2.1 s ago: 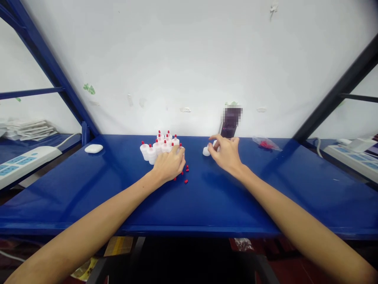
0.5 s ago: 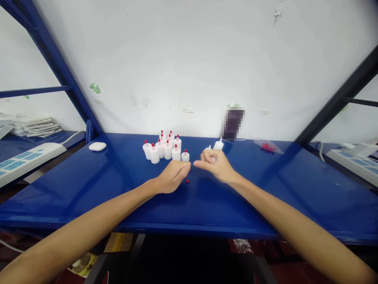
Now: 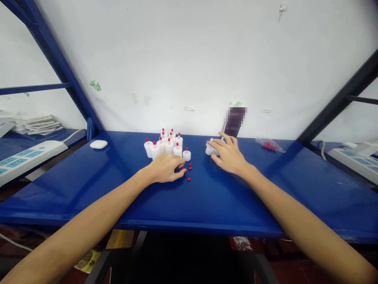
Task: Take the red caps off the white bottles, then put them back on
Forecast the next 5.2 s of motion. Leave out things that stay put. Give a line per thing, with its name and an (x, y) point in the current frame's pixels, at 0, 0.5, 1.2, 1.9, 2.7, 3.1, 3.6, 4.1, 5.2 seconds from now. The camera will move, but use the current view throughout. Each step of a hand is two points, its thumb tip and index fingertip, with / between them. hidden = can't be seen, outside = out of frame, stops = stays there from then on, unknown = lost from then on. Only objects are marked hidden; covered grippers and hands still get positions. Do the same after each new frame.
white nozzle top: (187, 153) (187, 154) (190, 155) (203, 163) (214, 141) hidden hidden hidden hidden
white nozzle top: hidden hidden hidden hidden (190, 164) (190, 164) (190, 164) (197, 154) (213, 158)
small red cap: hidden hidden hidden hidden (190, 158) (190, 158) (190, 158) (197, 147) hidden
left hand: (184, 170)/(178, 170) (189, 161)/(192, 150) (186, 157)/(193, 151) (197, 170)/(194, 173) (177, 161)/(171, 166) (177, 162)/(171, 166) (186, 163)/(181, 171) (184, 157)/(186, 159) (188, 157)/(183, 168)
right hand: (214, 152)/(208, 143) (213, 147)/(208, 143) (199, 162)/(197, 150) (190, 174)/(199, 164) (218, 146)/(212, 140) (215, 147)/(210, 143) (200, 163)/(194, 162) (197, 162)/(194, 154) (198, 157)/(213, 161)

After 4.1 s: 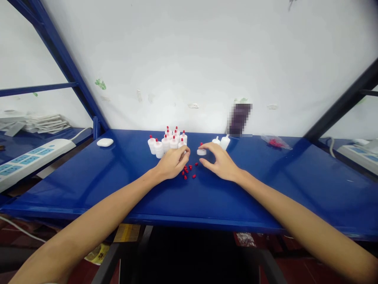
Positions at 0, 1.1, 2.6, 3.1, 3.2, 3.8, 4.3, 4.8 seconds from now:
white nozzle top: (201, 151) (218, 155) hidden hidden hidden hidden hidden hidden
white nozzle top: (182, 144) (182, 144) (182, 144) (193, 147) (198, 154) (203, 164) (215, 158) (223, 154)
small red cap: (182, 140) (182, 140) (182, 140) (192, 141) (194, 146) hidden hidden hidden
left hand: (189, 154)/(190, 156) (193, 154)/(188, 165) (175, 141)/(185, 134) (184, 151)/(196, 146) (189, 154)/(200, 151) (198, 164)/(194, 170) (193, 164)/(186, 168) (189, 158)/(189, 160)
right hand: (201, 159)/(198, 152) (203, 154)/(218, 158) (202, 164)/(199, 167) (201, 161)/(200, 145) (197, 167)/(200, 151) (201, 168)/(202, 160) (213, 158)/(214, 161) (225, 159)/(226, 159)

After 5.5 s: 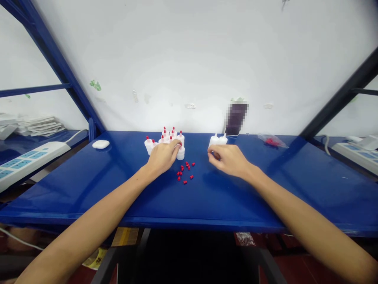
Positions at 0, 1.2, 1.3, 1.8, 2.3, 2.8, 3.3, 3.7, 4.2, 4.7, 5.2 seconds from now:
white nozzle top: (180, 149) (208, 163) (219, 153) (224, 149) (222, 151) hidden hidden hidden hidden hidden hidden
white nozzle top: hidden (181, 153) (181, 153) (181, 153) (181, 153) (194, 155) (197, 159) (204, 161) (222, 145) hidden hidden
white nozzle top: hidden hidden hidden hidden hidden hidden hidden hidden hidden (182, 156) (191, 157)
small red cap: hidden (181, 148) (181, 148) (181, 148) hidden hidden hidden hidden (186, 163) hidden hidden
left hand: (179, 146)/(180, 145) (197, 161)/(195, 169) (190, 154)/(184, 164) (192, 166)/(176, 170) (180, 152)/(184, 151) (188, 154)/(192, 151) (195, 165)/(191, 168) (199, 166)/(195, 174) (188, 167)/(181, 169) (185, 157)/(186, 153) (185, 153)/(190, 151)
right hand: (211, 155)/(209, 156) (192, 167)/(209, 164) (203, 154)/(217, 159) (224, 148)/(222, 149) (222, 151)/(220, 151) (204, 159)/(203, 146) (200, 162)/(196, 157) (196, 168)/(200, 164) (225, 142)/(220, 144) (223, 149)/(221, 149) (212, 151)/(216, 154)

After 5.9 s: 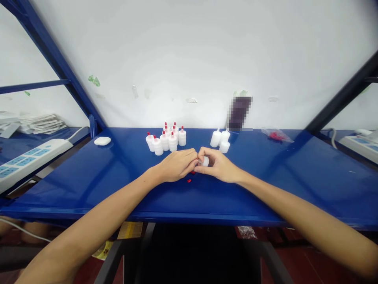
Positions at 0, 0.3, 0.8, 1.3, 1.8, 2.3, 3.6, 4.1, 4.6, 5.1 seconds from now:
white nozzle top: (205, 161) (225, 147) (226, 139) hidden hidden hidden hidden hidden hidden hidden
white nozzle top: (173, 139) (173, 139) (173, 139) (173, 138) (182, 139) (202, 156) (226, 136) (226, 135) hidden hidden
white nozzle top: hidden hidden hidden hidden hidden (175, 143) hidden (182, 140) (202, 154) (207, 159)
small red cap: (172, 133) (172, 133) (172, 133) (176, 132) (179, 131) (194, 160) hidden hidden hidden hidden
left hand: (198, 161)/(195, 166) (192, 150)/(188, 160) (188, 158)/(192, 155) (171, 138)/(177, 133) (175, 139)/(183, 135) (193, 154)/(194, 153) (185, 150)/(184, 147) (175, 140)/(183, 136) (196, 154)/(196, 151) (200, 164)/(198, 167)
right hand: (196, 172)/(204, 164) (209, 144)/(224, 154) (227, 140)/(222, 138) (228, 136)/(223, 133) (210, 153)/(201, 145) (203, 152)/(197, 153) (231, 135)/(225, 134) (230, 134)/(227, 132) (200, 158)/(200, 146) (193, 170)/(205, 161)

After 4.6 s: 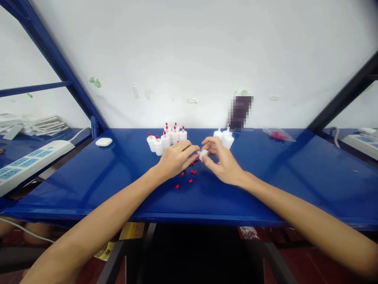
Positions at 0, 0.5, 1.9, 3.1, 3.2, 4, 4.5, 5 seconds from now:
white nozzle top: (204, 155) (209, 159) (217, 150) hidden hidden hidden hidden hidden
white nozzle top: hidden (178, 147) (179, 146) (203, 155) (205, 155) (223, 138) hidden hidden
left hand: (198, 155)/(198, 152) (201, 164)/(199, 167) (175, 147)/(180, 146) (200, 159)/(196, 165) (202, 156)/(201, 165) (191, 160)/(185, 164) (183, 150)/(184, 146) (178, 147)/(184, 146)
right hand: (202, 158)/(201, 147) (195, 170)/(206, 161) (222, 153)/(216, 151) (200, 158)/(202, 155) (200, 158)/(203, 155) (225, 139)/(218, 137) (219, 145)/(215, 145) (219, 146)/(217, 143)

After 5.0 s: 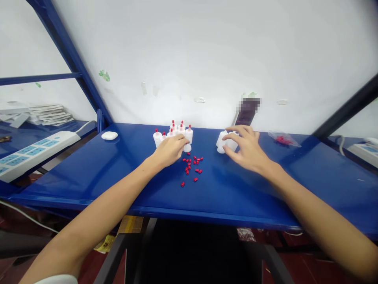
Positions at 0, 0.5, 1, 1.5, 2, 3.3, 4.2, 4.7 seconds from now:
white nozzle top: (187, 148) (212, 157) (216, 158) (223, 144) hidden hidden hidden hidden
white nozzle top: hidden (165, 139) (165, 139) (165, 139) (169, 131) (203, 160) (213, 155) (215, 158)
small red cap: hidden (204, 155) (196, 157) (190, 159) hidden hidden hidden hidden
small red cap: hidden (164, 134) (164, 134) (164, 134) (170, 124) hidden hidden hidden
left hand: (183, 144)/(189, 144) (203, 158)/(205, 155) (208, 158)/(205, 166) (194, 161)/(182, 163) (174, 130)/(174, 128) (202, 147)/(195, 157) (204, 159)/(200, 163) (209, 163)/(207, 168)
right hand: (225, 146)/(223, 143) (213, 155)/(219, 154) (202, 167)/(215, 163) (227, 142)/(223, 140) (220, 145)/(222, 142) (200, 167)/(211, 159) (208, 158)/(209, 161) (207, 160)/(215, 164)

